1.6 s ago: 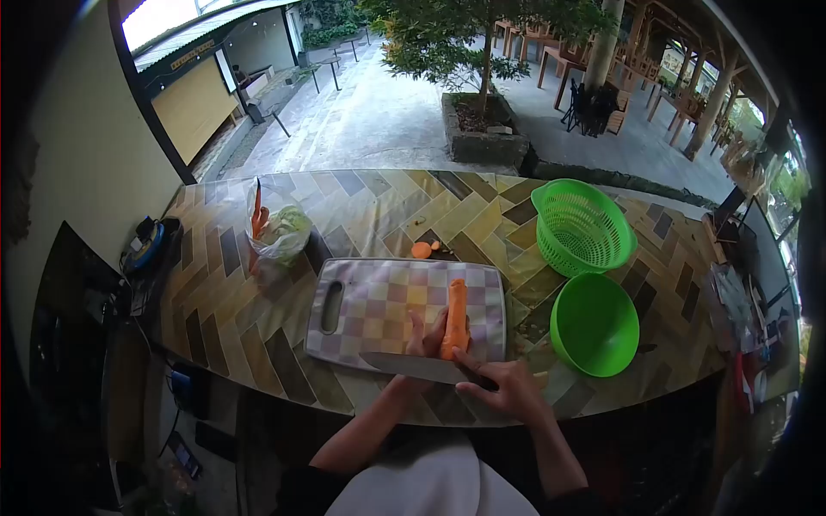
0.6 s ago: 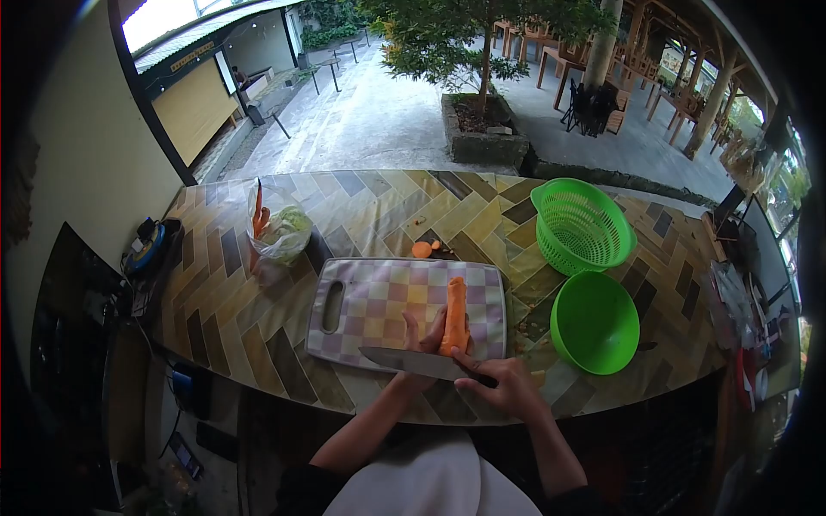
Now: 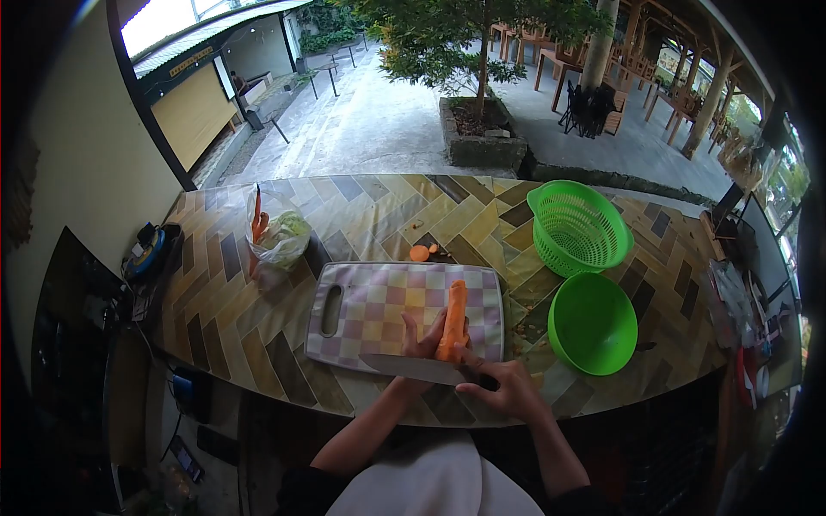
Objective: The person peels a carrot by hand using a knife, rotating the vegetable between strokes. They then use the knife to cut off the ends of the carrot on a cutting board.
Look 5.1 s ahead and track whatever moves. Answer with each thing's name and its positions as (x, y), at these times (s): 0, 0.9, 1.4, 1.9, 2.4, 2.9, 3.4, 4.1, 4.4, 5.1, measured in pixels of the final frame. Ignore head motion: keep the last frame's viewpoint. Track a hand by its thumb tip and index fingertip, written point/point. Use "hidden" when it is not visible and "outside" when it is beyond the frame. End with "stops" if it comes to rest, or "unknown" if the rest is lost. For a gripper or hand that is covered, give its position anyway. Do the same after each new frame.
left hand: (409, 319)/(458, 308) (398, 314)/(462, 307) (418, 319)/(464, 313) (406, 319)/(461, 314) (436, 337)/(462, 314) (410, 317)/(465, 312) (438, 336)/(461, 320) (408, 318)/(461, 314) stops

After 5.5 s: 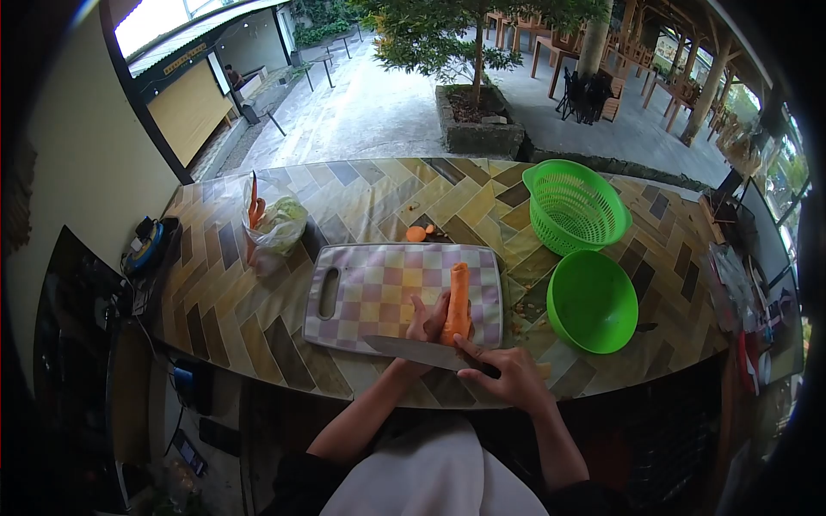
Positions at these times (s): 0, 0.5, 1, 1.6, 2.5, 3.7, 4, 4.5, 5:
large kitchen knife: (435, 353) (433, 347) (434, 354) (436, 349) (431, 343) (470, 281) (466, 290) (455, 303) (444, 321)
left hand: (405, 301)/(459, 293) (408, 305)/(457, 295) (406, 298)/(462, 294) (410, 298)/(457, 292) (419, 300)/(454, 291) (446, 305)/(468, 303) (447, 306)/(469, 307) (446, 309)/(459, 305) (444, 307)/(460, 304)
right hand: (460, 376)/(456, 335) (459, 372)/(456, 337) (460, 374)/(458, 332) (461, 372)/(462, 326) (457, 368)/(459, 320) (495, 333)/(488, 306) (489, 319)/(492, 312) (483, 334)/(479, 321) (479, 345)/(475, 330)

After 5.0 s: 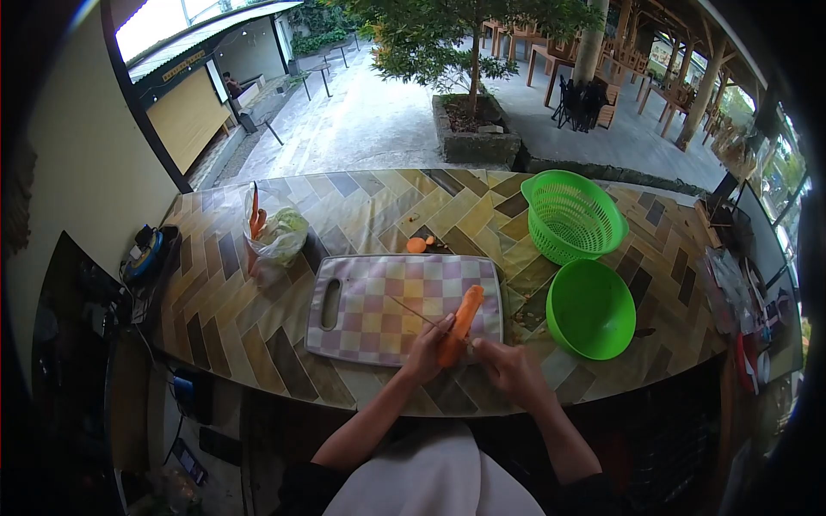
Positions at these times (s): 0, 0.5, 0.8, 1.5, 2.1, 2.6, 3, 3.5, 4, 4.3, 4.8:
large peeled carrot: (461, 326) (464, 325) (464, 325) (466, 326) (459, 325) (461, 323) (461, 320) (452, 316) stops
large kitchen knife: (447, 332) (459, 318) (459, 319) (449, 338) (451, 335) (454, 332) (453, 334) (445, 337) (435, 366) stops
left hand: (445, 317)/(461, 314) (448, 320)/(463, 311) (449, 318)/(464, 311) (451, 319)/(467, 309) (448, 318)/(462, 306) (446, 316)/(461, 305) (444, 313)/(458, 299) (441, 310)/(464, 304) (440, 308)/(456, 299) stops
right hand: (481, 354)/(477, 339) (484, 350)/(484, 338) (485, 352)/(481, 336) (483, 361)/(478, 350) (479, 359)/(475, 345) (478, 365)/(474, 351) (476, 364)/(475, 351) (467, 369)/(470, 334) (458, 387)/(459, 348) stops

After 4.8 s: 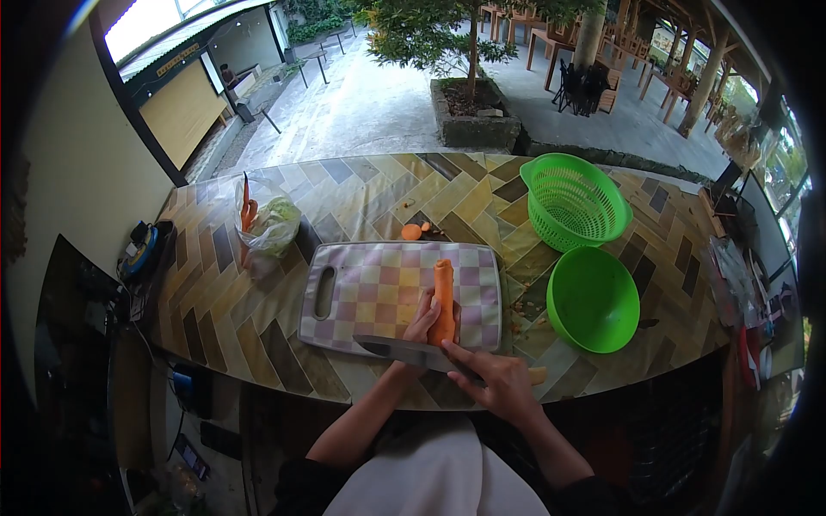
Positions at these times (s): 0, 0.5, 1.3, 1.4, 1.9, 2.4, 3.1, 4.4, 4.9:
large kitchen knife: (429, 356) (424, 349) (425, 348) (425, 349) (424, 350) (423, 344) (423, 348) (421, 333) (497, 296)
right hand: (452, 377)/(447, 340) (446, 373)/(443, 339) (449, 371)/(452, 327) (450, 372)/(452, 328) (448, 375)/(447, 331) (443, 369)/(443, 334) (449, 370)/(453, 327) (439, 363)/(445, 324) (506, 330)/(506, 304)

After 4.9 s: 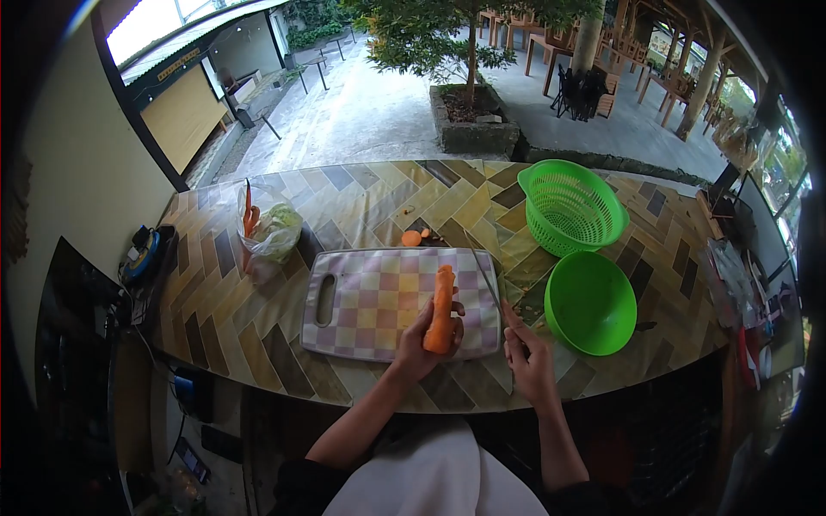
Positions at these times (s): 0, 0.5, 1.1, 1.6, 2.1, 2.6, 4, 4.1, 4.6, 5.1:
large kitchen knife: (496, 301) (519, 302) (495, 292) (505, 287) (513, 287) (458, 324) (429, 364) (429, 365) (424, 361) (441, 337)
left hand: (428, 300)/(455, 290) (424, 301)/(462, 296) (424, 310)/(456, 294) (425, 310)/(454, 292) (427, 316)/(446, 287) (423, 309)/(448, 297) (443, 322)/(461, 299) stops
right hand: (504, 334)/(504, 308) (517, 329)/(525, 330) (497, 317)/(505, 328) (510, 318)/(518, 324) (508, 323)/(523, 329) (484, 348)/(487, 312) (452, 382)/(453, 342) (452, 382)/(452, 344) (448, 381)/(444, 351) (466, 360)/(469, 341)

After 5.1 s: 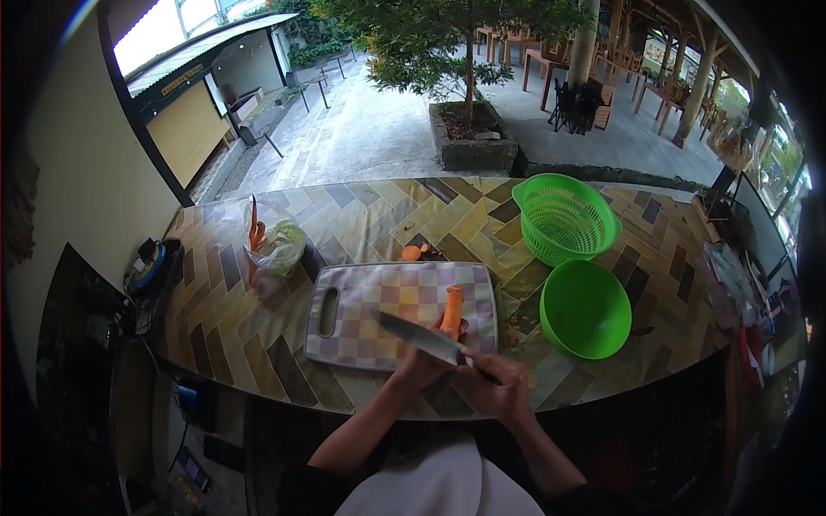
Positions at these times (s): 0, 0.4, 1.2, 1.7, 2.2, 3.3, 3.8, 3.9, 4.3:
large peeled carrot: (450, 320) (441, 322) (441, 322) (440, 323) (437, 320) stops
large kitchen knife: (439, 344) (509, 318) (515, 304) (501, 315) (422, 366) (419, 365) (414, 365) (414, 361) (412, 380)
left hand: (446, 331)/(461, 309) (438, 326)/(453, 303) (433, 314)/(450, 308) (429, 315)/(446, 304) (426, 310)/(448, 321) (430, 315)/(446, 314) (425, 315)/(441, 304) (424, 314)/(440, 301) (421, 315)/(436, 291)
right hand: (464, 367)/(466, 348) (509, 339)/(515, 338) (518, 337)/(526, 345) (507, 329)/(525, 301) (447, 388)/(446, 352) (443, 386)/(442, 349) (439, 388)/(435, 355) (440, 386)/(437, 353) (444, 396)/(435, 354)

